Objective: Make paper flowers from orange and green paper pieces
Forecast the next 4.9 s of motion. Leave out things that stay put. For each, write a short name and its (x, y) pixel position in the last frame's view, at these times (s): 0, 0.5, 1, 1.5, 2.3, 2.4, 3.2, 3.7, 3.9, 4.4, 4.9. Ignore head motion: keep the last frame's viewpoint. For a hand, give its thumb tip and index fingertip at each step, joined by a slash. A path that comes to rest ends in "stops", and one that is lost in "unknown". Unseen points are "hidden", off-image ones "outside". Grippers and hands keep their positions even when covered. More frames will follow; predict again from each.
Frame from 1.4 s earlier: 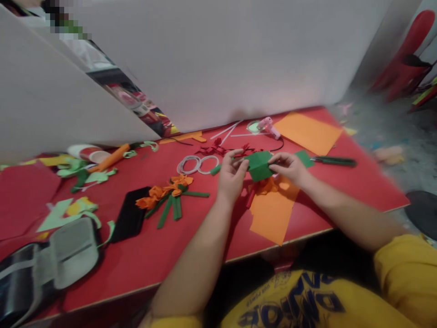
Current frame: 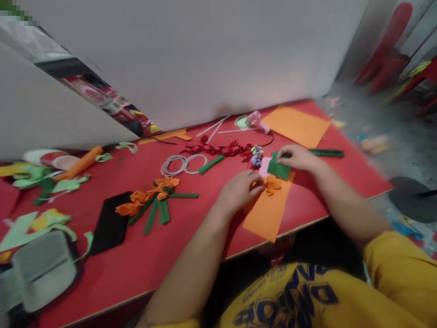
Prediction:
green paper square: (278, 167) hidden hidden hidden (281, 165) (281, 165) (274, 159) (263, 165) (264, 167) (267, 168) (259, 162)
small folded orange paper piece: (272, 185) (263, 177) (261, 170) (266, 185) (271, 184) stops
left hand: (263, 187)/(262, 186) (255, 179)/(258, 177) (261, 174)/(255, 165) (259, 186)/(253, 179) (265, 187)/(263, 185) (265, 186)/(264, 183) (264, 175)/(256, 172) (260, 168)/(258, 165) (263, 172)/(259, 164) (261, 169)/(257, 166) (257, 167)/(254, 164)
right hand: (275, 165)/(278, 163) (261, 179)/(261, 169) (263, 175)/(263, 165) (275, 185)/(264, 175) (281, 162)/(284, 154) (281, 165)/(284, 155) (274, 151)/(276, 150) (264, 163)/(261, 152) (263, 165)/(259, 147) (263, 163)/(261, 147) (263, 165)/(260, 156)

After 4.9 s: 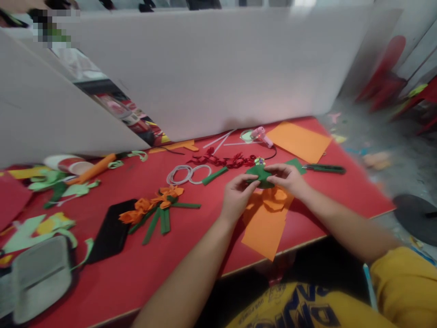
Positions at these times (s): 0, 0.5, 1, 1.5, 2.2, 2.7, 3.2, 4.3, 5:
green paper square: (262, 176) (260, 177) (260, 175) (266, 184) (263, 183) (265, 181) (263, 182) (267, 182) (267, 184)
right hand: (266, 180)/(263, 170) (260, 187)/(259, 179) (263, 180)/(261, 175) (261, 188)/(260, 185) (262, 185)/(268, 185) (260, 185)/(270, 184) (260, 187)/(271, 185) (261, 186)/(267, 186) (260, 187)/(265, 187)

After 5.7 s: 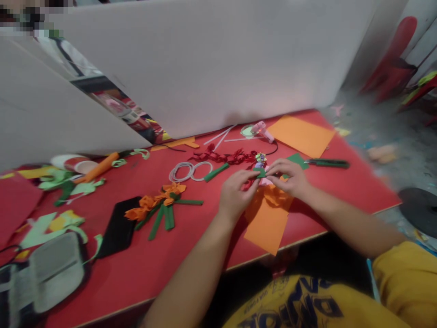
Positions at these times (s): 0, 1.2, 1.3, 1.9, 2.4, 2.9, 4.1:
green paper square: (260, 174) (256, 180) (256, 180) (252, 181) stops
small folded orange paper piece: (275, 195) (275, 195) (277, 194) (271, 178) (265, 162) (264, 165) (264, 169)
left hand: (260, 179)/(261, 174) (248, 172)/(250, 168) (248, 173)/(249, 170) (265, 179)/(263, 170) (255, 169)/(258, 164) (259, 175)/(263, 170) (260, 173)/(261, 169)
right hand: (267, 177)/(266, 177) (278, 189)/(275, 178) (278, 195)/(275, 183) (271, 176)/(273, 181) (268, 165)/(267, 163) (266, 173)/(262, 173) (264, 172)/(264, 173)

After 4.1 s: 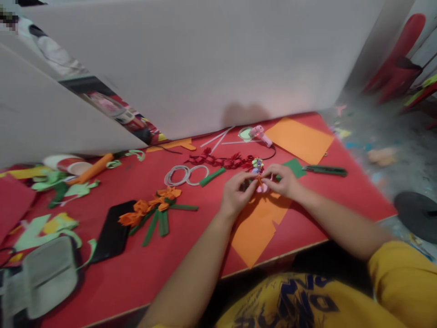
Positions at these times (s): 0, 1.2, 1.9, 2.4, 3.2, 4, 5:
green paper square: (247, 191) (247, 191) (247, 191) (247, 191) (247, 181) (196, 140) (198, 154)
small folded orange paper piece: (259, 181) (258, 179) (262, 176) (261, 179) (273, 185) (272, 205) (272, 205)
left hand: (256, 181)/(257, 176) (255, 181)/(256, 175) (257, 186)/(256, 173) (257, 184)/(255, 184) (246, 183)/(247, 178) (209, 148)/(207, 134) (202, 145)/(210, 138)
right hand: (261, 180)/(260, 180) (259, 181)/(264, 178) (263, 178)/(269, 169) (264, 183)/(270, 175) (263, 183)/(261, 176) (209, 151)/(221, 131) (224, 142)/(231, 129)

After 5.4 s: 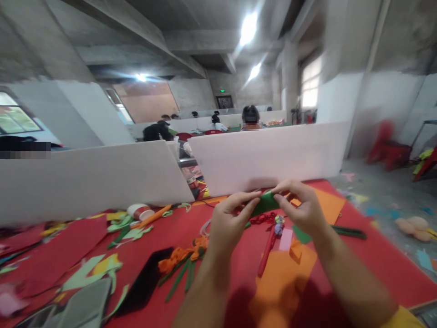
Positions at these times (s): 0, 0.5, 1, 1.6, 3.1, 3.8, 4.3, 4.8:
green paper square: (265, 202) (259, 204) (262, 205) (260, 217) (258, 202) (265, 191) (262, 195) (260, 192)
left hand: (259, 199)/(260, 195) (250, 195)/(248, 191) (253, 194)/(252, 190) (255, 200)/(254, 200) (251, 202)/(255, 205) (255, 195)/(251, 185) (262, 200)/(258, 196) (262, 195)/(259, 195)
right hand: (276, 196)/(271, 195) (270, 199)/(267, 203) (271, 197)/(268, 200) (263, 211)/(266, 202) (267, 204)/(259, 191) (272, 195)/(274, 196) (266, 199)/(267, 197) (265, 198)/(265, 197)

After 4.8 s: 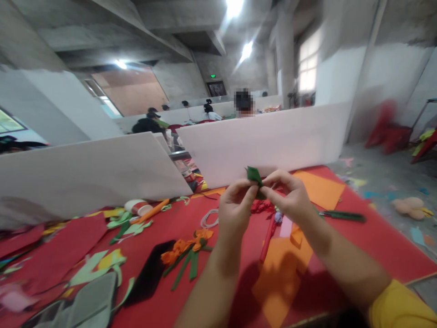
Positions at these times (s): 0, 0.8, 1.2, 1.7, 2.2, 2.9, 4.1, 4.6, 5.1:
green paper square: (255, 181) (261, 192) (261, 182) (263, 188) (260, 192) (269, 199) (269, 201) (266, 200) (263, 193)
left hand: (258, 185)/(255, 185) (250, 184)/(247, 180) (247, 182)/(241, 176) (259, 186)/(255, 185) (253, 186)/(251, 185) (266, 196)/(264, 196) (263, 192)/(260, 193) (257, 191)/(255, 191) (257, 193)/(258, 191)
right hand: (260, 188)/(261, 187) (267, 188)/(263, 181) (272, 175)/(273, 172) (274, 181)/(268, 176) (275, 185)/(270, 185) (272, 190)/(269, 193) (265, 197)/(260, 197) (261, 199)/(260, 197) (258, 201)/(261, 199)

